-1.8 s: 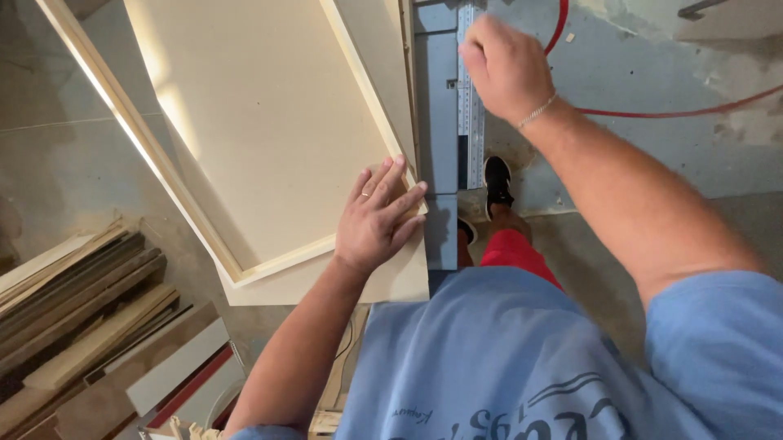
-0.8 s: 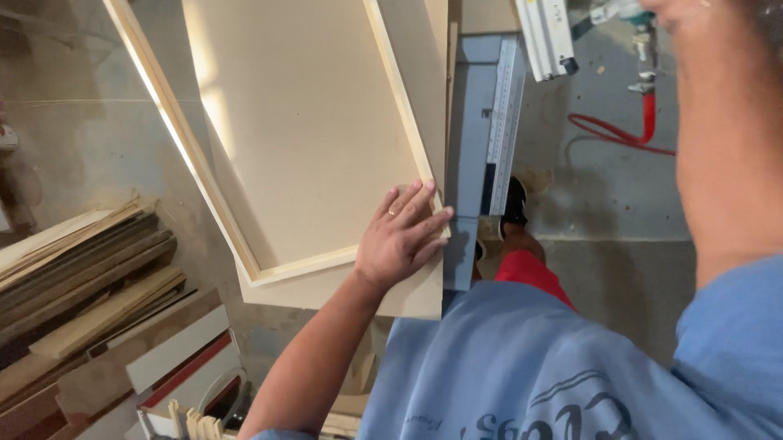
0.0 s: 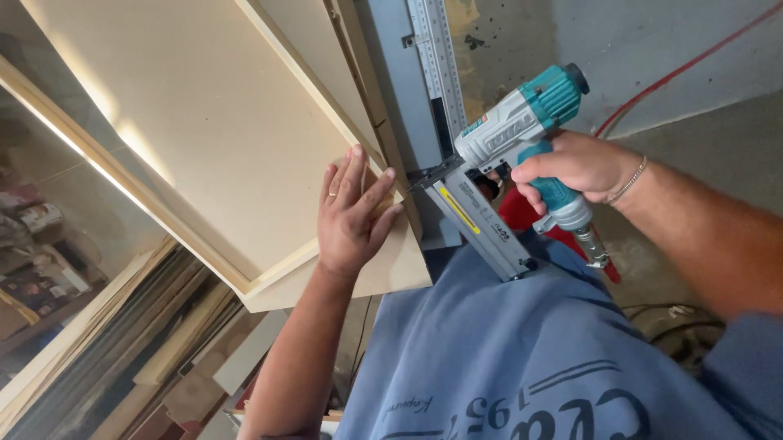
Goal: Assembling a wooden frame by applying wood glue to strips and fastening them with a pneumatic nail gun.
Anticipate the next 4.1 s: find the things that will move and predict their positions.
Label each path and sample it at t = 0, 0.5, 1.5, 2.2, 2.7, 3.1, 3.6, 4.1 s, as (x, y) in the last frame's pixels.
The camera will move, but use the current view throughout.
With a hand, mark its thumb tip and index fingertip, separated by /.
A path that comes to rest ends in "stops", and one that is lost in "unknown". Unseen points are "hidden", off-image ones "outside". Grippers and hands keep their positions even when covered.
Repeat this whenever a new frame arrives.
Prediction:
teal and grey pneumatic nail gun: (520, 153) (509, 152) (500, 155) (501, 152) (500, 155) (500, 154) (515, 143) (373, 93)
right hand: (511, 174)/(531, 196) (504, 176)/(523, 195) (493, 176)/(517, 198) (497, 172)/(513, 198) (498, 174)/(513, 199) (496, 174)/(516, 200) (507, 163)/(528, 191) (488, 71)/(492, 29)

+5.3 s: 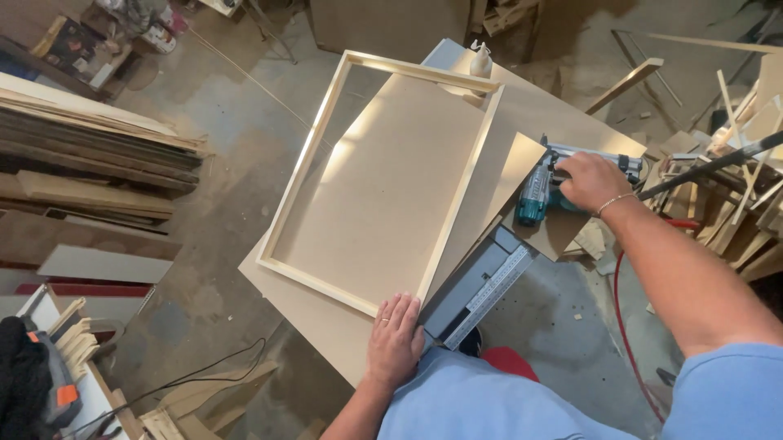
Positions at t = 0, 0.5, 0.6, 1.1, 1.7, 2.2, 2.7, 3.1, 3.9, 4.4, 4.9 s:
rectangular wooden frame: (382, 181) (388, 182) (387, 179) (369, 186) (362, 214) (369, 196) (376, 178) (377, 176) (370, 180) stops
teal and grey pneumatic nail gun: (557, 181) (575, 180) stops
left hand: (419, 327)/(419, 300) (414, 328)/(409, 317) (407, 329)/(403, 320) (342, 345)/(339, 341) (363, 328)/(359, 322) (511, 217)/(502, 202) (505, 209)/(503, 202) (508, 207)/(503, 200) (521, 208)/(511, 170) stops
right hand: (568, 183)/(556, 167) (488, 88)/(499, 75) (485, 84)/(491, 77) (494, 122)/(494, 130) (505, 188)/(510, 188) (505, 180)/(512, 179) (508, 177)/(518, 178) (507, 176)/(524, 175) (527, 182)/(524, 186) (533, 200)/(524, 194) (532, 198)/(524, 192)

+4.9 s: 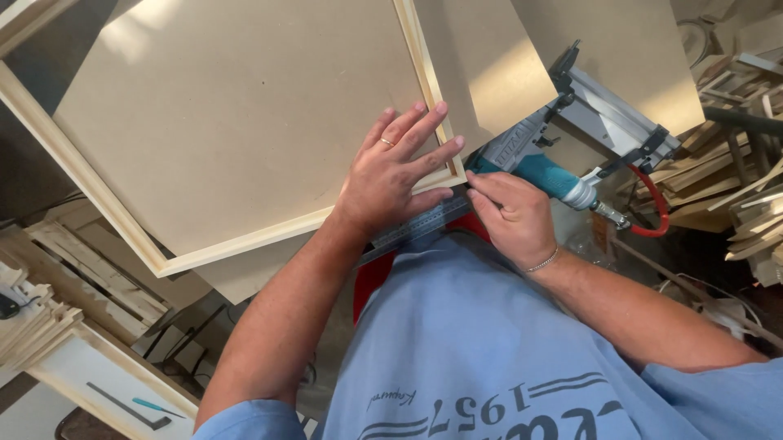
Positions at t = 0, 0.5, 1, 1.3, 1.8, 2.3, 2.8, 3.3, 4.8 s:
rectangular wooden frame: (220, 79) (215, 71) (242, 73) (222, 81) (180, 115) (181, 122) (206, 105) (210, 105) (259, 120)
left hand: (456, 192)/(465, 142) (455, 188)/(465, 143) (454, 191)/(461, 143) (449, 191)/(458, 143) (403, 210)/(406, 167) (393, 215)/(395, 174) (395, 212)/(394, 171) stops
right hand: (471, 190)/(465, 177) (474, 192)/(467, 172) (525, 97)/(550, 77) (451, 88)/(453, 56) (386, 133)/(381, 102) (432, 202)/(433, 228) (413, 223)/(410, 196) (449, 221)/(438, 229) (406, 200)/(410, 206)

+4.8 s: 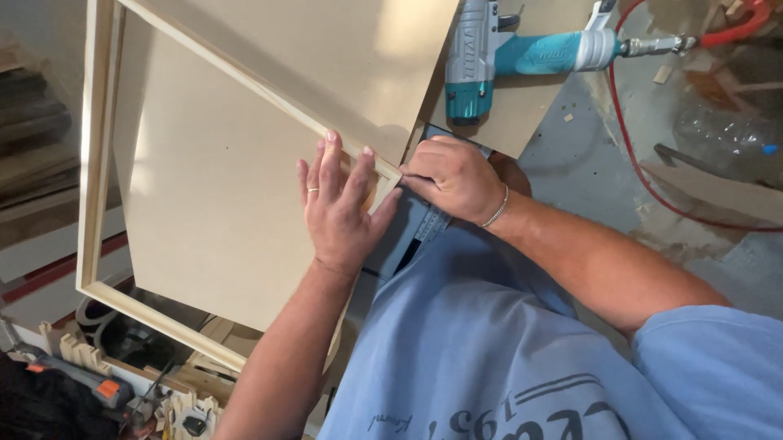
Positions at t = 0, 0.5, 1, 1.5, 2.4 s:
rectangular wooden frame: (220, 177) (207, 196) (188, 204) (184, 222) (207, 163)
teal and grey pneumatic nail gun: (508, 46) (508, 46) (508, 46) (504, 36) (529, 107)
right hand: (398, 173)/(407, 178) (394, 176)/(400, 180) (446, 163)/(475, 180) (525, 87)/(504, 7) (519, 124)/(540, 142)

